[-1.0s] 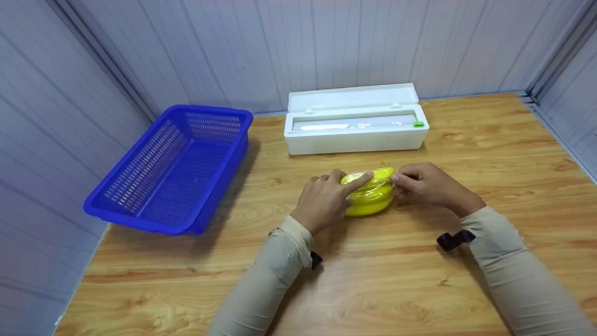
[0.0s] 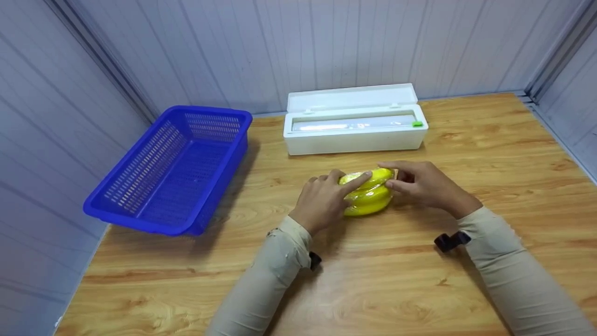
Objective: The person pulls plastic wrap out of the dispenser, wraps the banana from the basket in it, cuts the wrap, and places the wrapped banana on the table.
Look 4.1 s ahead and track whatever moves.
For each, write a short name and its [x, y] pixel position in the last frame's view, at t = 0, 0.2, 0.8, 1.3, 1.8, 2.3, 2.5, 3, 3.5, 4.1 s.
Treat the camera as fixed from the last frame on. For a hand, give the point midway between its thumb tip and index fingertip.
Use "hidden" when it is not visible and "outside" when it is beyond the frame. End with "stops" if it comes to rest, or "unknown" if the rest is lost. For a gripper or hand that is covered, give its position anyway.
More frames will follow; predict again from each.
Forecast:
plastic-wrapped banana bunch: [364, 192] [363, 191] [366, 186] [368, 179] [367, 177] [365, 177] [361, 178] [358, 177] [357, 172] [355, 170]
left hand: [359, 188] [358, 186] [353, 180] [333, 167] [326, 173] [326, 176] [322, 176] [323, 169] stops
right hand: [379, 172] [379, 172] [384, 169] [392, 163] [393, 160] [391, 160] [387, 161] [384, 162] [387, 156] [389, 159]

